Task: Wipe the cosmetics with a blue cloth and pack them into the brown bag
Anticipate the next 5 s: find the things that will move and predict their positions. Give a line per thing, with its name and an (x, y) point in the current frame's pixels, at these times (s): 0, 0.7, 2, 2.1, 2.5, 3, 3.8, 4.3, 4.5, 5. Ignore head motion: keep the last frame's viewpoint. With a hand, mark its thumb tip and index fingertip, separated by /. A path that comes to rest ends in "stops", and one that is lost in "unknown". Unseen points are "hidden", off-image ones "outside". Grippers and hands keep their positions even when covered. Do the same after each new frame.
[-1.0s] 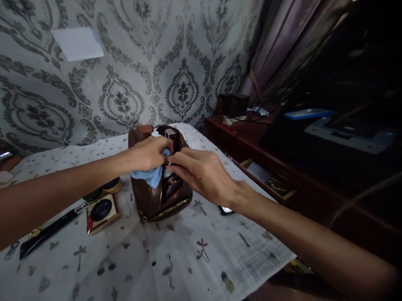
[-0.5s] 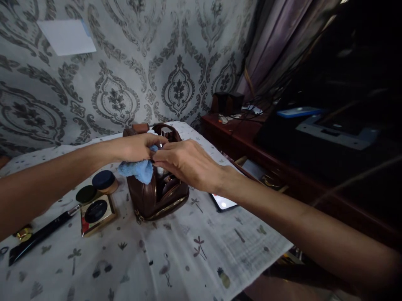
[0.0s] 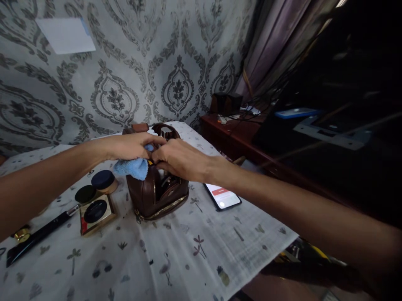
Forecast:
blue cloth: hidden (136, 198) (137, 188) (138, 188) (142, 185) (135, 203) (117, 255) (108, 259) (107, 262) (104, 260)
small yellow bottle with pink cap: (151, 160) (146, 151) stops
right hand: (159, 162)/(158, 168) (168, 172)/(150, 163) (167, 179)/(162, 160) (168, 179)/(163, 159) (168, 178)/(163, 158) (168, 179)/(161, 161) (167, 168)/(163, 169) (164, 172)/(161, 168) (158, 178)/(158, 184) (154, 195)/(151, 194)

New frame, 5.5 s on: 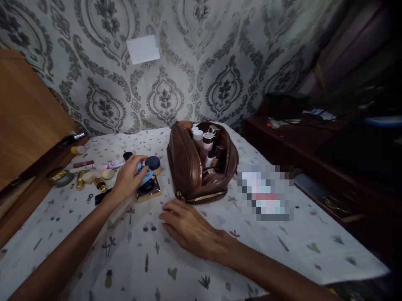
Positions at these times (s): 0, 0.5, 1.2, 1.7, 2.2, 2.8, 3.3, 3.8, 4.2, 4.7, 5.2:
blue cloth: (144, 173) (151, 170) (164, 218) (153, 232) (146, 241) (146, 244) (134, 242) (139, 237) (144, 236) (148, 241) (160, 188)
beige jar with navy lid: (153, 165) (154, 161) (169, 199) (170, 215) (160, 209) (162, 222) (158, 239) (161, 230) (164, 223) (164, 216) (176, 229)
left hand: (148, 166)/(148, 160) (161, 160)/(156, 155) (169, 197)/(167, 190) (163, 202)/(156, 212) (153, 221)/(158, 193) (145, 218)/(162, 204) (153, 199)/(155, 217) (162, 197)/(164, 205) (156, 206)/(158, 206) (154, 247)/(161, 214) (159, 183)/(165, 175)
right hand: (165, 224)/(163, 225) (177, 230)/(175, 231) (179, 222)/(173, 193) (179, 217)/(165, 198) (155, 219)/(153, 201) (161, 228)/(154, 216) (161, 260)/(154, 233) (161, 251)/(157, 217) (161, 231)/(155, 213) (165, 233)/(164, 208) (179, 263)/(173, 206)

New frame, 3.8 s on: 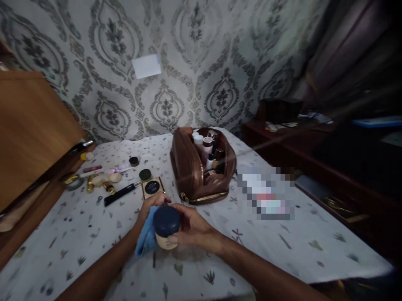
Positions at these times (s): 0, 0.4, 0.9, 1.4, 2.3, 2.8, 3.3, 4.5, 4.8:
blue cloth: (146, 234) (151, 234) (155, 239) (165, 187) (179, 171) (180, 174) stops
beige jar with navy lid: (167, 227) (168, 221) (169, 215) (182, 224) (198, 153) hidden hidden hidden hidden
left hand: (167, 196)/(168, 205) (161, 206)/(163, 206) (161, 244)/(166, 213) (164, 183)/(169, 176) (181, 175)/(194, 167) (181, 177)/(194, 168) (183, 178)/(196, 168) stops
right hand: (168, 243)/(163, 215) (167, 225)/(161, 211) (171, 227)/(169, 206) (184, 251)/(178, 202) (201, 161)/(194, 146) (195, 157)/(196, 154) (201, 153)/(200, 153) (203, 162)/(195, 158) (204, 162)/(195, 158)

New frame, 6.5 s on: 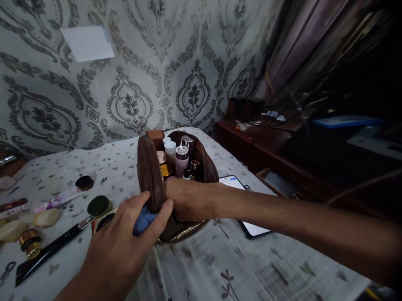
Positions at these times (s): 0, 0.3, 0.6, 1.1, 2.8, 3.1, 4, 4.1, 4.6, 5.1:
blue cloth: (144, 220) (144, 220) (144, 219) (143, 218) hidden (144, 228) (71, 235) (69, 237) (69, 263) (95, 271)
black cosmetic tube: (51, 249) (51, 249) (51, 249) (51, 249) (51, 249) (51, 249) (54, 244) (56, 244) (85, 248) (106, 264)
right hand: (172, 207)/(170, 213) (162, 194)/(151, 182) (163, 173)/(158, 170) (160, 165)/(157, 164) (215, 242)/(201, 236) (209, 234)/(193, 230) (107, 278)/(90, 283) (110, 274)/(95, 276) (99, 277)/(103, 246) (103, 272)/(109, 269)

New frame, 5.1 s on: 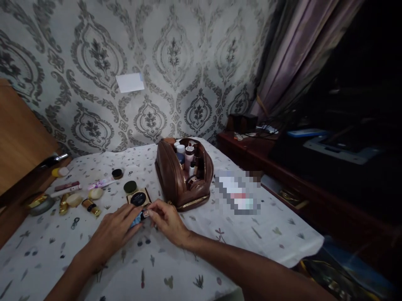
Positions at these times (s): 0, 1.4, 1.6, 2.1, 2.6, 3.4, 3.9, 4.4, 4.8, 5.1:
blue cloth: (137, 219) (107, 202) (112, 199) (142, 219) (160, 220) (193, 206) hidden hidden hidden (174, 192)
black cosmetic tube: (143, 216) (133, 204) (134, 203) (145, 218) (195, 209) (269, 176) (195, 150) hidden hidden hidden
left hand: (139, 221)/(142, 211) (110, 183)/(110, 187) (110, 182)/(114, 185) (145, 195)/(147, 200) (163, 203)/(159, 200) (198, 197)/(196, 190) (185, 194)/(187, 182) (184, 195)/(186, 183) (180, 197)/(185, 182) (181, 198)/(185, 181)
right hand: (147, 211)/(147, 215) (152, 215)/(155, 214) (151, 222)/(154, 219) (148, 234)/(146, 221) (182, 221)/(182, 216) (257, 179)/(255, 167) (191, 150)/(187, 153) (183, 157)/(173, 152) (180, 157)/(171, 152) (176, 152)/(171, 145)

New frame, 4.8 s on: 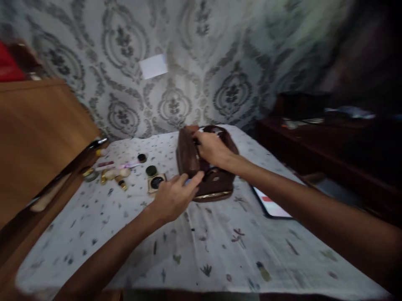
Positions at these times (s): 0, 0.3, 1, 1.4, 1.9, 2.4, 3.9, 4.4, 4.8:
blue cloth: hidden (188, 182) hidden hidden (195, 191) (193, 191) (165, 191) (149, 181) (150, 182)
left hand: (194, 188)/(201, 174) (195, 189)/(201, 172) (194, 190)/(201, 172) (194, 189)/(201, 172) (198, 188)/(205, 173) (199, 189)/(204, 173) (168, 191)/(171, 180) (153, 176)/(151, 171) (155, 176)/(153, 173)
right hand: (198, 146)/(190, 141) (194, 141)/(190, 133) (199, 145)/(192, 139) (203, 144)/(194, 138) (204, 142)/(193, 142) (206, 143)/(201, 145) (181, 219)/(178, 223) (161, 221)/(160, 222) (162, 229)/(161, 228)

